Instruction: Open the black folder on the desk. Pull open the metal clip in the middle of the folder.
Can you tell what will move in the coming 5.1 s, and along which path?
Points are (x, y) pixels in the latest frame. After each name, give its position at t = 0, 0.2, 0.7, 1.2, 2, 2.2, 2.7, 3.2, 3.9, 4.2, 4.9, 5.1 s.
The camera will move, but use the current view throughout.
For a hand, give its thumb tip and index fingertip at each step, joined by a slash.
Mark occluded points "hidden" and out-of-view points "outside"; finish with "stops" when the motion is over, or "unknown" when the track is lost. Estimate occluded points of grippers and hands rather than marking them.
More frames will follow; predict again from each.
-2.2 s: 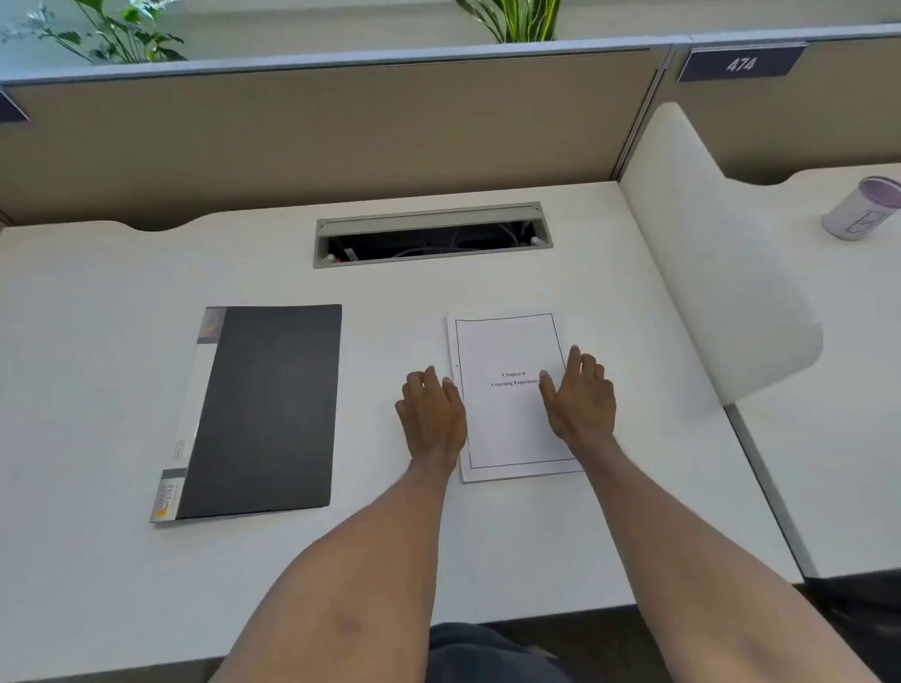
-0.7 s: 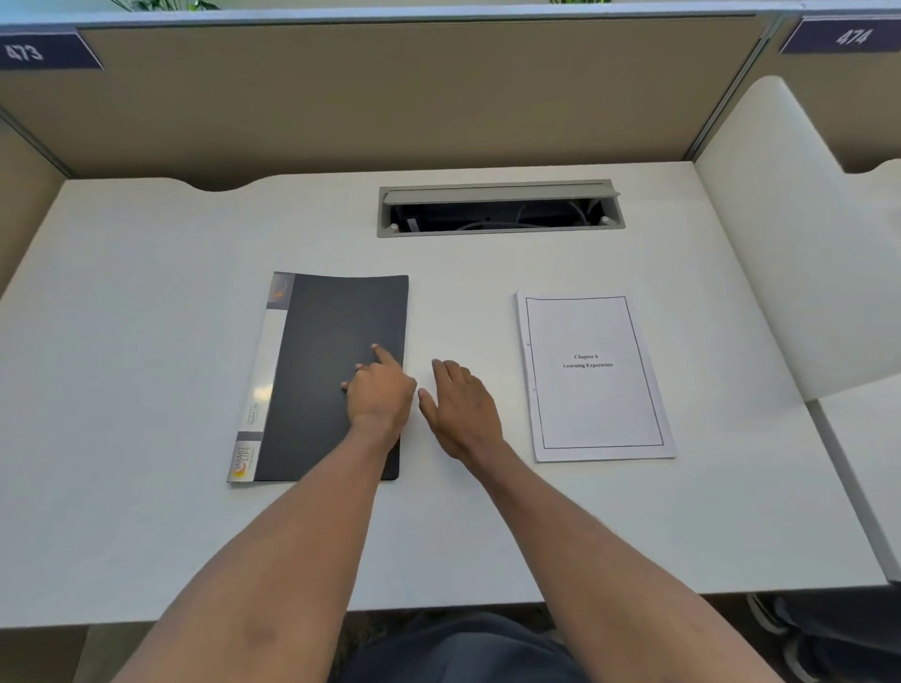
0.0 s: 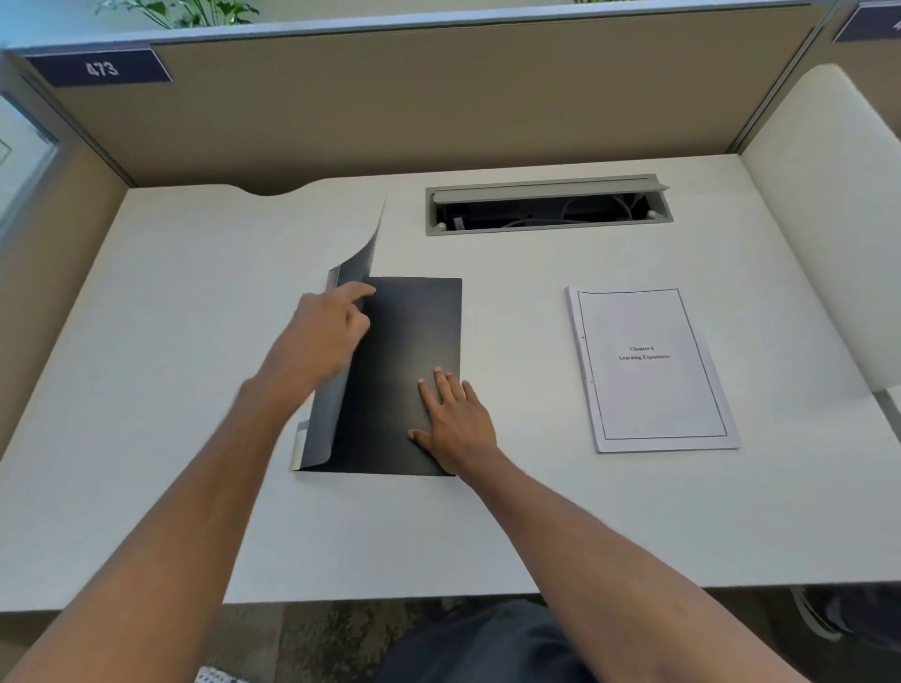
black folder with metal clip: (383, 372) (353, 374) (332, 376) (345, 379) stops
left hand: (352, 309)/(370, 288) (274, 291)/(299, 271) (204, 376)/(193, 335) (245, 414)/(239, 403) (375, 410)/(332, 359) (370, 408)/(333, 360) (348, 393)/(334, 365) (358, 397)/(334, 364) (374, 411)/(333, 365) stops
right hand: (410, 426)/(425, 376) (419, 430)/(433, 378) (448, 431)/(457, 379) (455, 431)/(461, 380) (366, 393)/(391, 356) (350, 383)/(390, 354) (348, 382)/(392, 351) (350, 380)/(391, 350) (358, 331)/(349, 330) (365, 325)/(356, 324) (375, 334)/(364, 309) (383, 346)/(387, 308)

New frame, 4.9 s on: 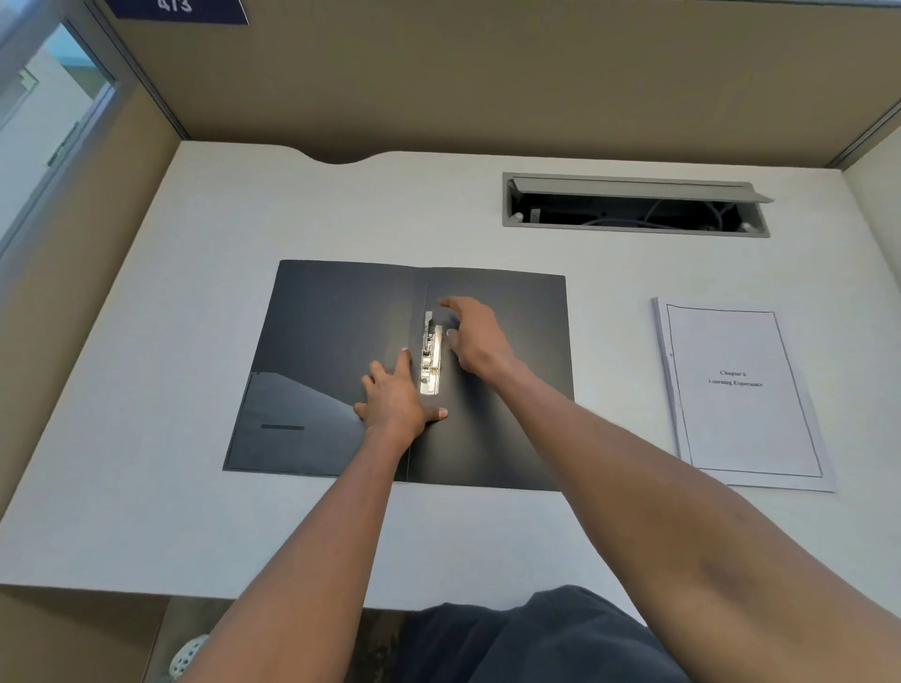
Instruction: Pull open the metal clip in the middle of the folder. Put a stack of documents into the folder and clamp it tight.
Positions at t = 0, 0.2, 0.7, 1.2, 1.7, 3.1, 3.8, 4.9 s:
stack of white documents: (738, 390) (738, 390) (738, 390) (738, 390) (738, 390) (741, 393) (681, 371) (509, 367)
left hand: (449, 412)/(406, 352) (450, 412)/(406, 356) (494, 380)/(459, 341) (671, 360)/(633, 324) (706, 383)/(660, 354) (684, 401)/(677, 393) (606, 378)/(595, 368) (420, 415)/(408, 341)
right hand: (458, 331)/(445, 302) (468, 346)/(472, 304) (574, 357)/(607, 310) (732, 366)/(773, 333) (793, 390)/(836, 373) (773, 403)/(811, 388) (753, 379)/(756, 378) (566, 373)/(562, 366)

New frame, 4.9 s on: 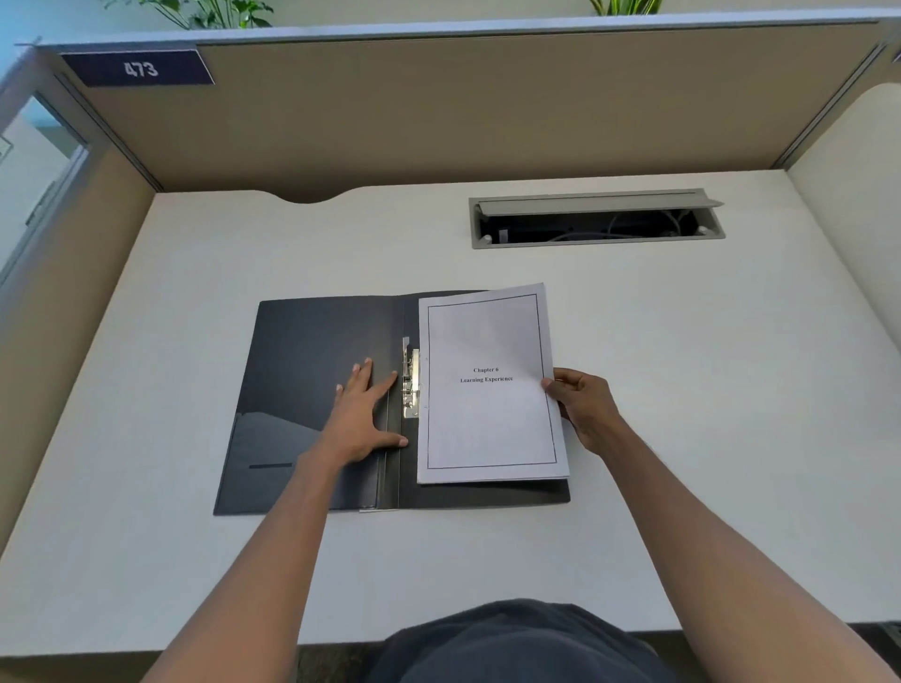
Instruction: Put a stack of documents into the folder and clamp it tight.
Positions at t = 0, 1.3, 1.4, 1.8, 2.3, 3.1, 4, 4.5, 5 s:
left hand: (406, 440)/(389, 368) (403, 326)/(409, 328) (405, 319)/(403, 326) (409, 312)/(422, 318) (411, 313)/(421, 315) (412, 316)/(413, 305) (406, 334)/(404, 347) (404, 346)/(404, 356) (399, 388)/(399, 390)
right hand: (543, 385)/(539, 379) (531, 377)/(543, 370) (533, 376)/(542, 369) (536, 379)/(537, 374) (532, 386)/(537, 372) (518, 411)/(539, 374) (502, 430)/(525, 381) stops

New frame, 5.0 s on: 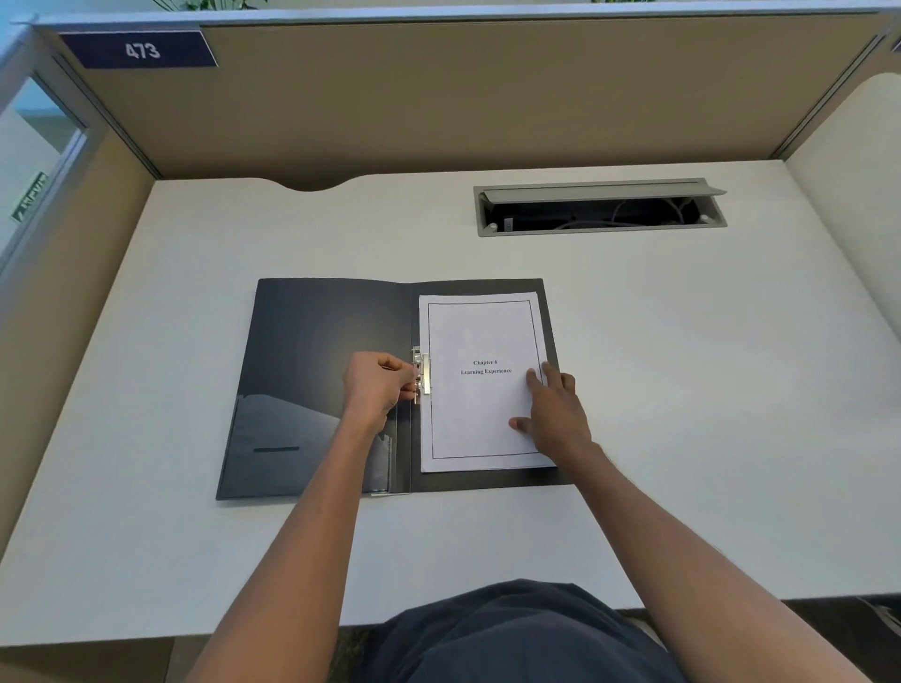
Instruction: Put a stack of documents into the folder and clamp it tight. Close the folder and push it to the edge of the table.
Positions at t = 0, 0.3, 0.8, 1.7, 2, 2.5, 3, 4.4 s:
left hand: (410, 373)/(410, 375) (412, 382)/(409, 383) (420, 394)/(403, 402) (422, 390)/(403, 403) (424, 394)/(403, 404) (415, 395)/(401, 403) (285, 356)/(257, 347) (316, 285)/(321, 293)
right hand: (512, 417)/(534, 369) (513, 417)/(534, 369) (513, 418)/(535, 370) (513, 418)/(534, 370) (513, 418)/(534, 370) (514, 418)/(536, 370) (457, 418)/(469, 365) (431, 409)/(446, 366)

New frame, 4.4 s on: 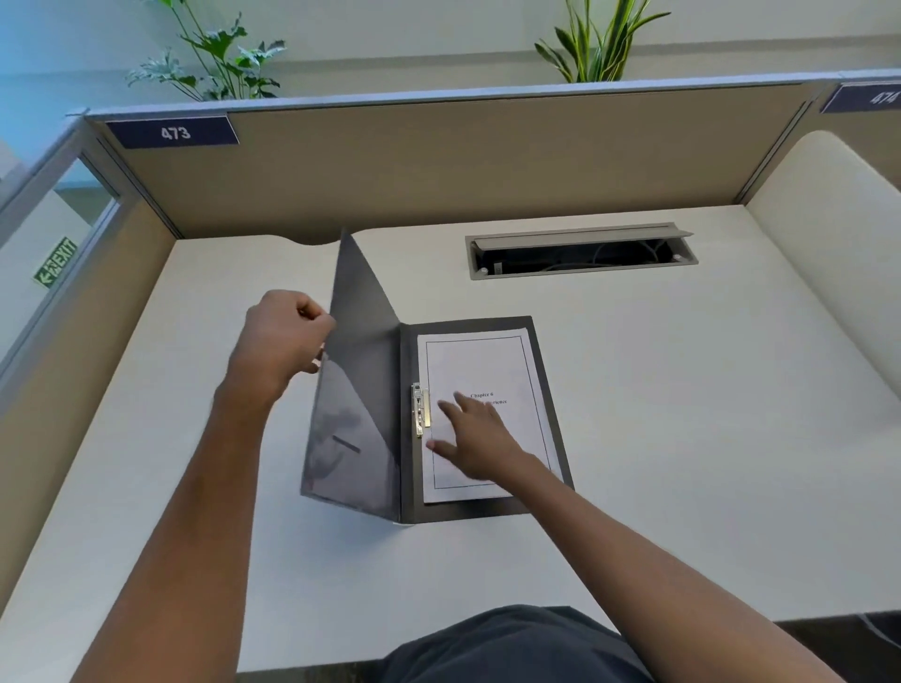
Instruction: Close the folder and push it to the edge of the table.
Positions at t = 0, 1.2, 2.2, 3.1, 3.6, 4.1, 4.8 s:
black folder with metal clip: (408, 408) (490, 412) (486, 414) (485, 410) (470, 385) (414, 315) (404, 294)
left hand: (324, 321)/(328, 329) (515, 447)/(513, 385) (428, 418)/(401, 389) (428, 415)/(418, 396) (409, 389)/(405, 373) (356, 318)/(355, 310) (347, 298)/(344, 304)
right hand: (430, 437)/(443, 397) (521, 403)/(549, 379) (511, 433)/(529, 389) (533, 399)/(561, 376) (509, 388)/(529, 363) (447, 318)/(476, 289) (432, 301)/(455, 281)

